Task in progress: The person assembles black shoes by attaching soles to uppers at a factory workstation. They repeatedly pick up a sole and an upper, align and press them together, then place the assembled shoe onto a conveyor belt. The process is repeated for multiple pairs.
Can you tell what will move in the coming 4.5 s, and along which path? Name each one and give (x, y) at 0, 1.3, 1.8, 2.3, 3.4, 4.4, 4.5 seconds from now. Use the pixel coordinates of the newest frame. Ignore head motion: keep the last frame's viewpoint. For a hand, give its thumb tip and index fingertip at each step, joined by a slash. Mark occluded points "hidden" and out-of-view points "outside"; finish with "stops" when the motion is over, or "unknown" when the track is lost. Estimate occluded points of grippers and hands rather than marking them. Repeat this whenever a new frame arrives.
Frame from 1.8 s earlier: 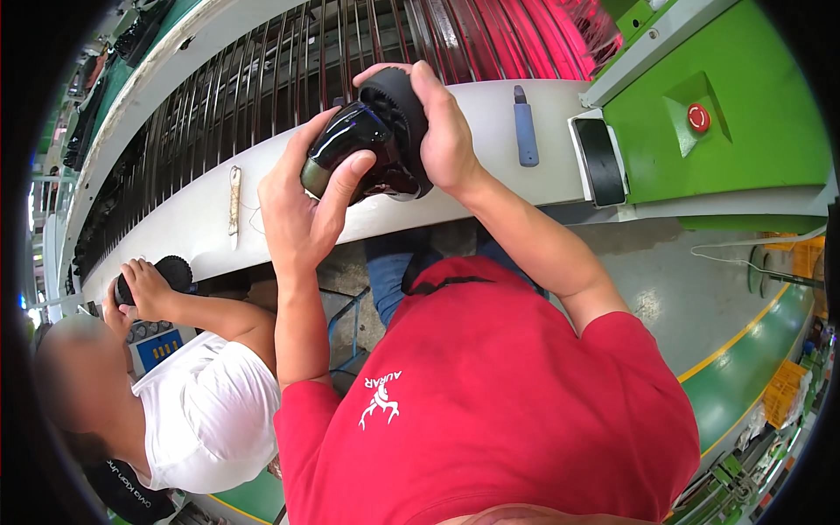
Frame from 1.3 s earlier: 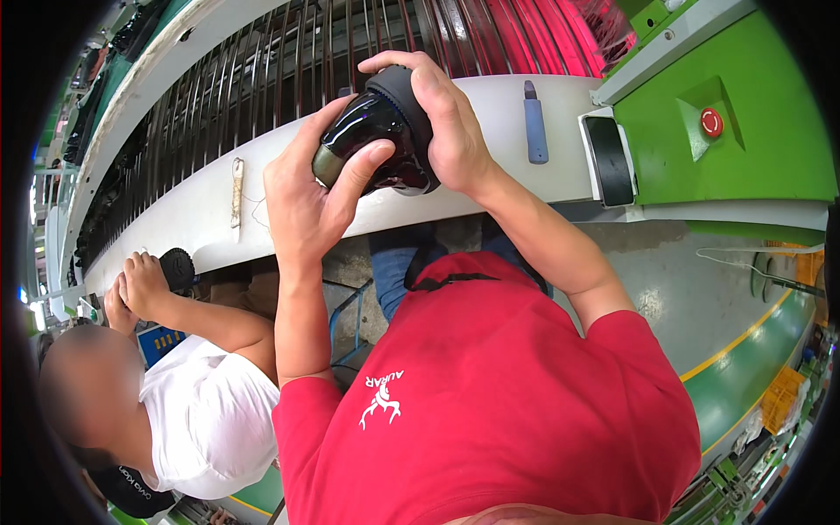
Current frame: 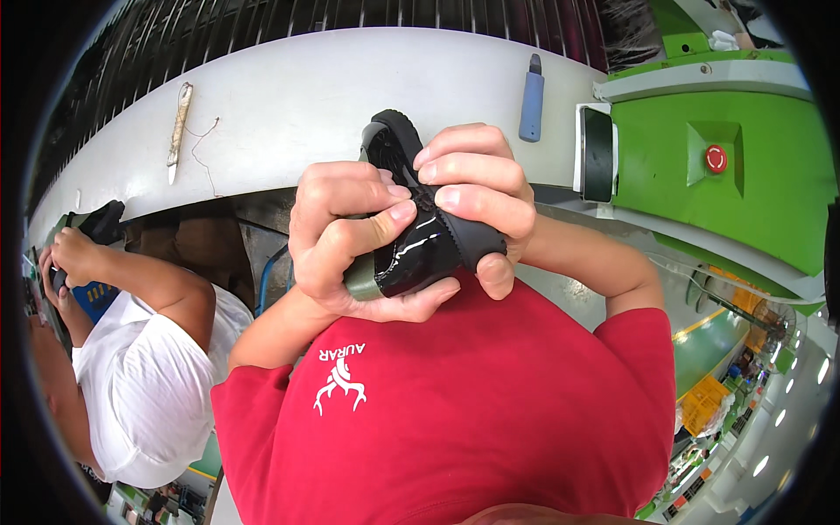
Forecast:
glossy black shoe upper on green last: (404, 236) (354, 149) (366, 144) (397, 131) (408, 108) (417, 102) (416, 104)
black rubber sole: (440, 197) (361, 186) (377, 181) (409, 170) (402, 143) stops
left hand: (449, 274)/(400, 211) (370, 207)/(306, 119) (367, 195)/(331, 102) (402, 168)/(392, 80) (381, 143)/(344, 78) (388, 138)/(359, 81) (388, 141)/(358, 83)
right hand: (479, 270)/(441, 198) (394, 178)/(383, 162) (396, 184)/(416, 121) (419, 183)/(439, 125) (429, 162)/(446, 77) (425, 158)/(466, 61) (421, 164)/(462, 66)

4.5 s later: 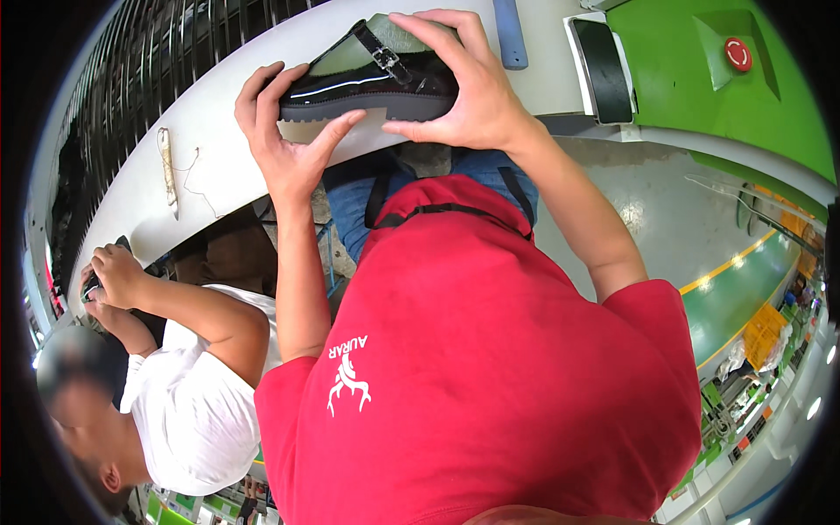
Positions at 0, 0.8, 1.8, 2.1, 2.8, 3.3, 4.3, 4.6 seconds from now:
glossy black shoe upper on green last: (371, 68) (370, 73) (389, 86) (378, 89) (371, 92) (362, 88) (347, 92) (329, 117)
black rubber sole: (370, 105) (369, 111) (374, 133) (372, 136) (361, 136) (357, 134) (340, 131) (312, 81)
left hand: (359, 114)/(305, 69) (362, 116)/(307, 68) (442, 132)/(450, 45) (446, 136)/(447, 56) (442, 121)/(441, 54) (439, 127)/(447, 54) (245, 104)/(253, 82) (254, 96)/(245, 72)
right hand: (398, 127)/(400, 13) (397, 134)/(405, 19) (419, 151)/(439, 30) (415, 155)/(430, 43) (470, 139)/(429, 43) (466, 130)/(431, 47) (406, 131)/(417, 52) (385, 167)/(368, 134)

